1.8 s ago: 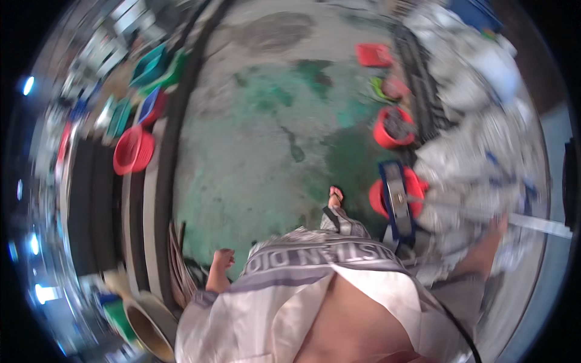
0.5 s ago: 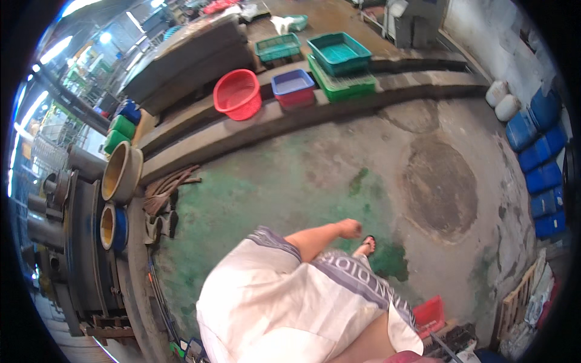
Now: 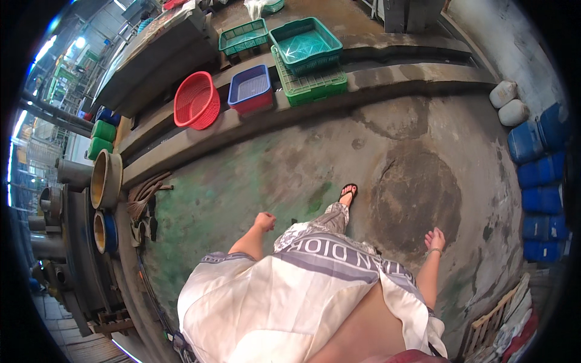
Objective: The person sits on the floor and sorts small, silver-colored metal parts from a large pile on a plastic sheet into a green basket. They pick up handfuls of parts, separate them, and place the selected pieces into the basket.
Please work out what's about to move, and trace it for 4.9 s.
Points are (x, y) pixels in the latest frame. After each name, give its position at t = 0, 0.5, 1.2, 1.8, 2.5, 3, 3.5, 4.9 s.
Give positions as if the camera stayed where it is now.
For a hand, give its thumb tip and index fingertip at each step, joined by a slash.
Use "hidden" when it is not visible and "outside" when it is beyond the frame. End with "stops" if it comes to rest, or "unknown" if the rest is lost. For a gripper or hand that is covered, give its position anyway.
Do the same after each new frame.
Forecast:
left hand: (276, 219)/(275, 221) (350, 106)/(347, 108) (356, 85)/(354, 88) (338, 13)/(336, 16) outside outside outside outside
right hand: (433, 230)/(431, 230) (428, 213)/(425, 215) (421, 43)/(421, 46) (423, 18)/(423, 21) outside outside outside outside

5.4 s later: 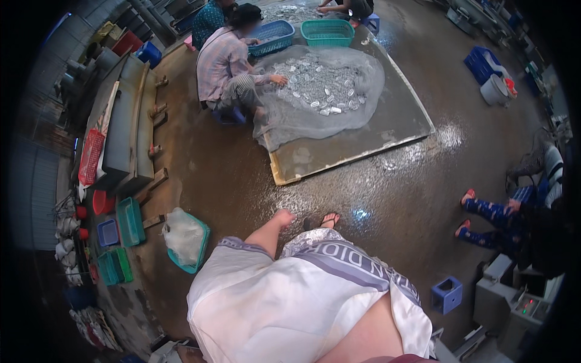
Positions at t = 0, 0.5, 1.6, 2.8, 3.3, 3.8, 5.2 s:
green plastic basket: (327, 33) (327, 33) (327, 33) (327, 33) (327, 33) (327, 33) (310, 34)
left hand: (299, 214)/(295, 220) (367, 143)/(361, 147) (390, 64)/(388, 71) (371, 16)/(372, 22) (382, 18)/(387, 25) (379, 27)/(383, 36) (354, 37)/(349, 36)
right hand: (384, 279)/(385, 278) (442, 222)/(441, 226) (462, 85)/(462, 89) (420, 27)/(421, 32) (379, 11)/(380, 14) (359, 12)/(361, 17) (338, 13)/(332, 16)

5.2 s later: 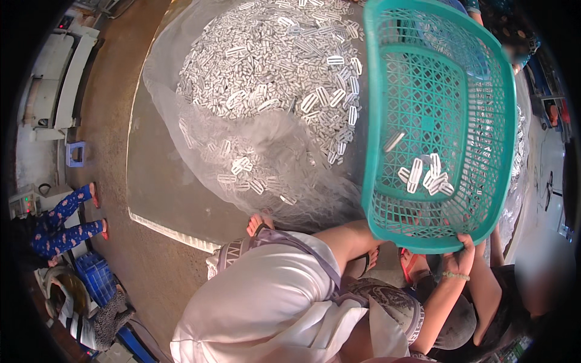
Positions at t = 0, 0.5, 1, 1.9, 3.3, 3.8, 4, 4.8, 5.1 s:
green plastic basket: (436, 127) (430, 146) (422, 146) stops
translucent mesh sheet: (259, 109) (263, 123) (264, 141) (258, 149) (250, 101) stops
silver slotted metal buckle: hidden hidden hidden hidden hidden (321, 139) (320, 141) (306, 141) (295, 146)
left hand: (383, 243)/(394, 232) (298, 168)/(307, 147) (263, 221)/(271, 199) (225, 225)/(231, 228) (295, 172)/(301, 161) (310, 136)/(311, 129) (314, 146)/(309, 142) (307, 155)/(303, 148) (295, 157)/(290, 151)
right hand: (458, 237)/(461, 217) (450, 225)/(448, 225) (335, 234)/(317, 195) (308, 227)/(302, 226) (336, 162)/(345, 162) (329, 148)/(340, 145) (321, 152)/(332, 151) (310, 147)/(309, 148) (299, 152)/(302, 150)

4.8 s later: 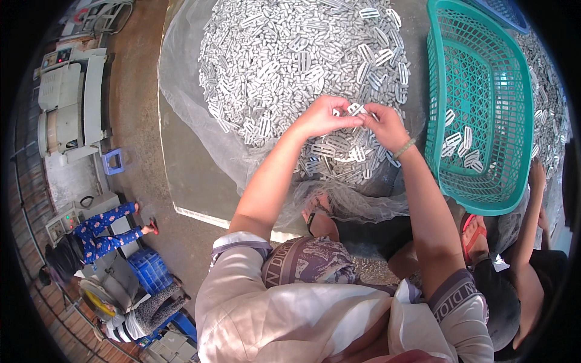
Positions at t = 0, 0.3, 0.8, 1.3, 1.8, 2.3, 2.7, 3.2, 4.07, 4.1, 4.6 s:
silver slotted metal buckle: (354, 110) (342, 116) (352, 110) (340, 109) (348, 103) (481, 135) hidden hidden hidden hidden hidden
silver slotted metal buckle: hidden hidden hidden hidden (370, 107) (508, 95) (419, 85) (359, 81) (480, 75) (487, 74) (498, 120)
left hand: (358, 126)/(351, 118) (345, 130)/(338, 123) (363, 113)/(355, 113) (350, 115)/(346, 109) (353, 109)/(351, 93) (480, 96)/(460, 53) (417, 69)/(412, 61) (319, 36)/(328, 35) (435, 160)/(455, 119) (438, 163)/(459, 120) (450, 157)/(466, 119)
right hand: (360, 116)/(359, 117) (349, 123)/(351, 120) (357, 116)/(357, 110) (347, 116)/(343, 117) (354, 110)/(348, 105) (512, 98)/(508, 93) (419, 80)/(407, 79) (362, 96)/(360, 97) (485, 70)/(480, 74) (496, 71)/(488, 75) (470, 68)/(483, 61)

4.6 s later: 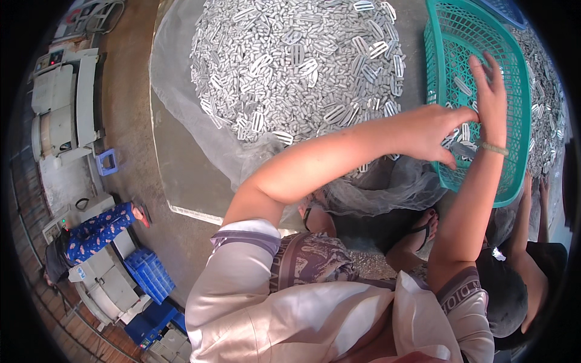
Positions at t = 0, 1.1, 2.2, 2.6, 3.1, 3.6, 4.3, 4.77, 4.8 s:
green plastic basket: (478, 100) (500, 113) stops
silver slotted metal buckle: hidden hidden hidden (353, 107) (376, 110) hidden hidden hidden hidden
silver slotted metal buckle: hidden hidden hidden (404, 116) (404, 116) (404, 116) (400, 128) (409, 107) (412, 103)
left hand: (451, 149)/(467, 111) (348, 120)/(346, 111) (339, 118)/(345, 107) (356, 116)/(352, 109) (374, 124)/(371, 112) (379, 146)/(380, 135) (387, 155)/(394, 152) (379, 147)/(387, 140) (379, 148)/(387, 142)
right hand: (471, 60)/(484, 54) (403, 114)/(408, 111) (382, 125)/(384, 122) (371, 131)/(382, 119) (421, 112)/(420, 110) (407, 113)/(414, 112) (411, 122)/(411, 118) (410, 114)/(414, 117) (411, 112)/(413, 114)

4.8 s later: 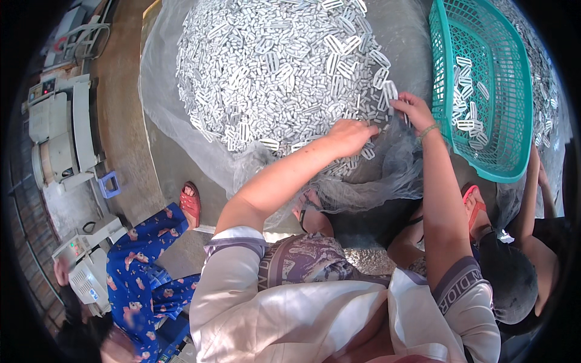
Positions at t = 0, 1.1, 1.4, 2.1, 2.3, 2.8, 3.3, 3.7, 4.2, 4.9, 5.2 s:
silver slotted metal buckle: (390, 93) (503, 71) (410, 173) (396, 152) stops
silver slotted metal buckle: hidden (378, 57) (373, 92) (382, 138) (379, 147) (389, 149) hidden hidden hidden hidden hidden
left hand: (363, 144)/(372, 136) (387, 69)/(381, 63) (369, 97)/(366, 88) (384, 141)/(380, 139) (381, 151)/(379, 152) (388, 153)/(384, 148) (390, 161)/(386, 150) (388, 149)/(383, 142) (389, 154)/(384, 148) (391, 163)/(386, 155) (388, 150)/(379, 149)
right hand: (390, 102)/(394, 104) (501, 90)/(501, 87) (423, 177)/(421, 168) (393, 162)/(397, 148) (391, 163)/(397, 143) (396, 157)/(397, 140) (395, 160)/(395, 144) stops

